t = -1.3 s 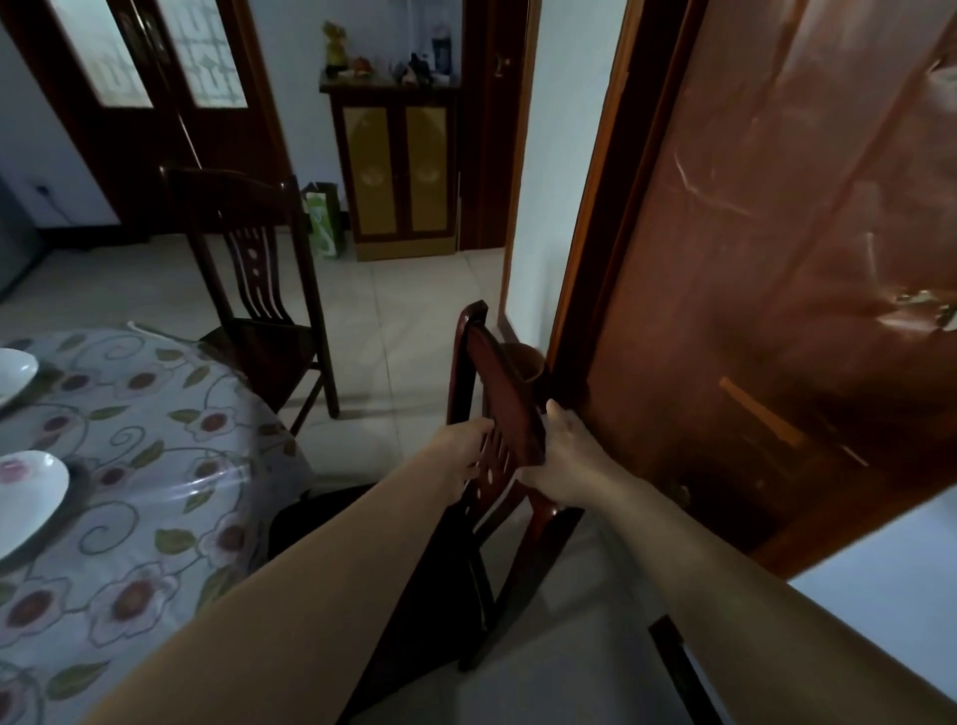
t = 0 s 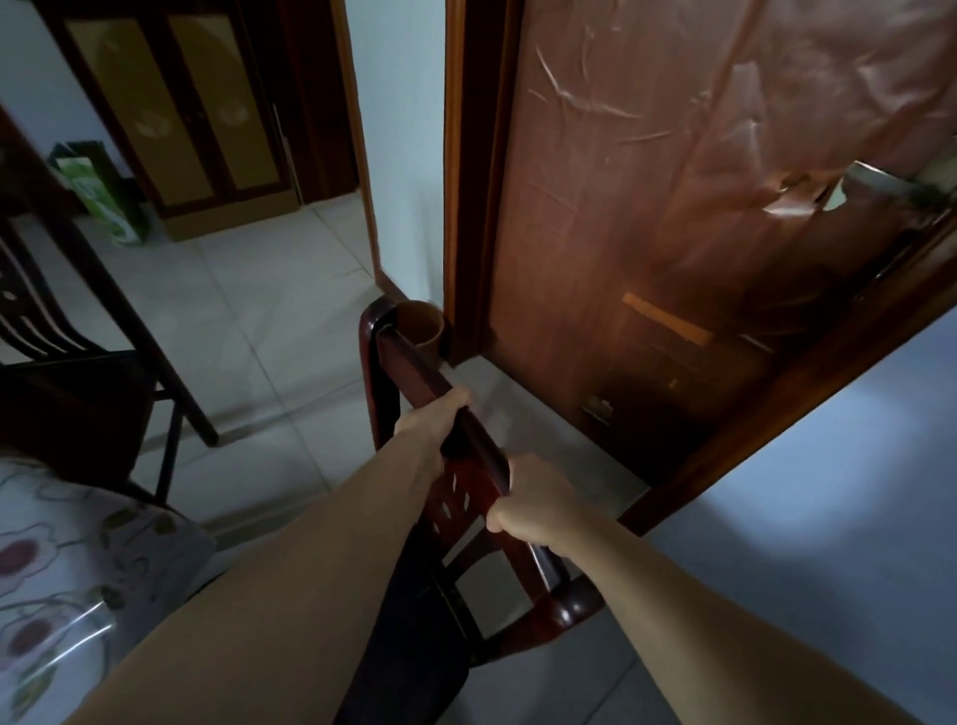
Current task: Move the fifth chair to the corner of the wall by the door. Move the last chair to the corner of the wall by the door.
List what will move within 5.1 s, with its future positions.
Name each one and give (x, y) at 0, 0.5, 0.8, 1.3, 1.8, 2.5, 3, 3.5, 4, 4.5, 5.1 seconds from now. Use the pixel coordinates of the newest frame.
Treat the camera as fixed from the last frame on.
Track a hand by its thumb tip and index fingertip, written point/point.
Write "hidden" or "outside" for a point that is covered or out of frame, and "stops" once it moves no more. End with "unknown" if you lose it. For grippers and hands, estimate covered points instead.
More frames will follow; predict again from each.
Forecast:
dark wooden chair with tape patch on seat: (446, 561) (500, 579) (614, 591) (767, 677) (821, 718) (844, 669) (831, 650) (817, 640) (797, 638) stops
left hand: (481, 399)/(460, 416) (575, 421)/(568, 447) (789, 439)/(759, 472) outside outside outside outside outside outside (820, 467)/(741, 462) (260, 359)/(259, 391)
right hand: (495, 515)/(482, 490) (609, 578)/(579, 533) (866, 671)/(790, 579) outside outside outside outside outside outside (844, 526)/(870, 442) (377, 407)/(421, 326)

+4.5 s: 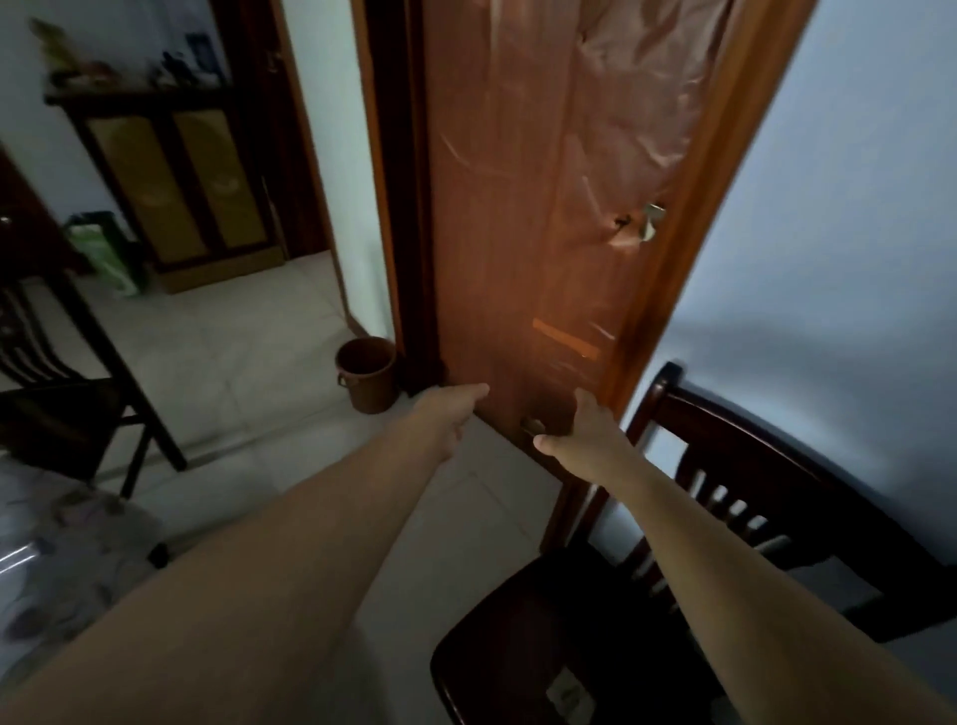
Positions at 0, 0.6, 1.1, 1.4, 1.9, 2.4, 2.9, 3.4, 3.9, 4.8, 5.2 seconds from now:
dark wooden chair with plain seat: (52, 392) (52, 392) (52, 392) (52, 392) (52, 392) (52, 392) (52, 385) (69, 393) (57, 367) (204, 272) (271, 263)
left hand: (492, 388)/(472, 399) (130, 330)/(141, 360) (65, 254)/(71, 291) (34, 220)/(43, 251) outside outside outside outside outside (128, 127)/(136, 152) (217, 129)/(222, 154)
right hand: (531, 436)/(575, 386) (212, 363)/(264, 316) (117, 262)/(159, 230) (89, 223)/(117, 196) outside/(4, 181) outside outside outside outside (147, 159)/(153, 156) (228, 157)/(231, 155)

